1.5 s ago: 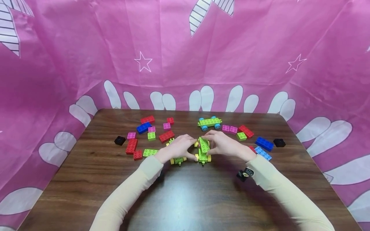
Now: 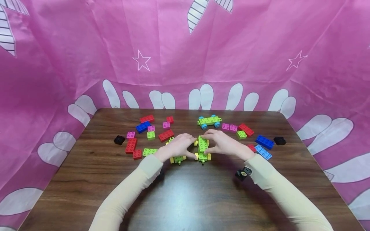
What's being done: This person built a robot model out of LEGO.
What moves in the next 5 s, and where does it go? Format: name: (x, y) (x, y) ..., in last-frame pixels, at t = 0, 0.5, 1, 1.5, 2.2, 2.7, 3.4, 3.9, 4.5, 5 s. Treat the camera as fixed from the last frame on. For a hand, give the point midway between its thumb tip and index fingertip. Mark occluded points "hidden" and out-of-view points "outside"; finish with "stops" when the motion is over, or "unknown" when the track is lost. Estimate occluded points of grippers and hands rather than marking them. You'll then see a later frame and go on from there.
right hand: (206, 147) (206, 146) (207, 146) (207, 147) (208, 146) (208, 146) (211, 145) (240, 137) (254, 150) (254, 153)

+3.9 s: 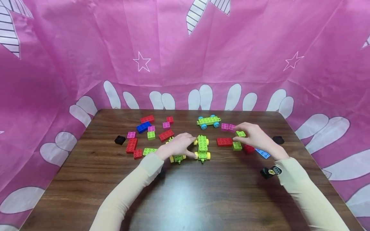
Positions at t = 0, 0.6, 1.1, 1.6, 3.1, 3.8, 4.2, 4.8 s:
small red square brick: (249, 149) (249, 149) (248, 149) (248, 149) (221, 136) (211, 135) (207, 135) (205, 136)
right hand: (238, 136) (253, 149) (253, 152) (254, 150) (226, 138) (215, 137) (211, 137) (208, 138)

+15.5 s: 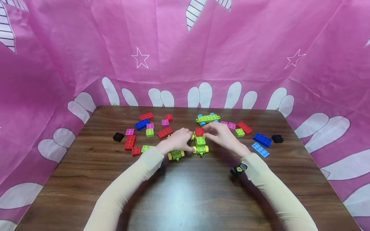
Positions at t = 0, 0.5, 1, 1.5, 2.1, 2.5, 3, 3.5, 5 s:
lime green rectangular brick: (200, 139) (199, 138) (198, 136) (197, 135) (193, 131) (192, 128) (188, 125) (185, 123) (184, 124)
lime green car base with yellow wheels: (200, 144) (198, 143) (198, 141) (197, 140) (193, 136) (192, 133) (188, 130) (185, 128) (184, 129)
small red square brick: (199, 132) (198, 130) (196, 129) (196, 128) (192, 124) (190, 121) (186, 118) stops
lime green car base with yellow wheels: (175, 149) (175, 149) (175, 149) (175, 149) (174, 147) (175, 148) (175, 150) (180, 154) (188, 155)
left hand: (197, 145) (195, 144) (193, 140) (178, 142) (174, 148) (174, 149) (175, 151) (180, 154) (187, 157)
right hand: (207, 133) (204, 131) (203, 130) (202, 128) (198, 125) (197, 121) (193, 118) (191, 116) (197, 147)

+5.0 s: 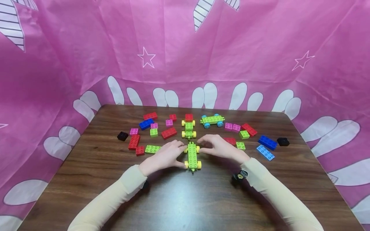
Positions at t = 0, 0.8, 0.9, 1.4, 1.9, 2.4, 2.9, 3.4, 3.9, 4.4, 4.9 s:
lime green car base with yellow wheels: (193, 156) (195, 155) (196, 156) (196, 155) (198, 155) stops
left hand: (191, 158) (194, 158) (194, 158) (195, 157) (197, 157) (198, 157) (194, 150) (172, 123) stops
right hand: (202, 148) (206, 156) (206, 156) (206, 157) (207, 156) stops

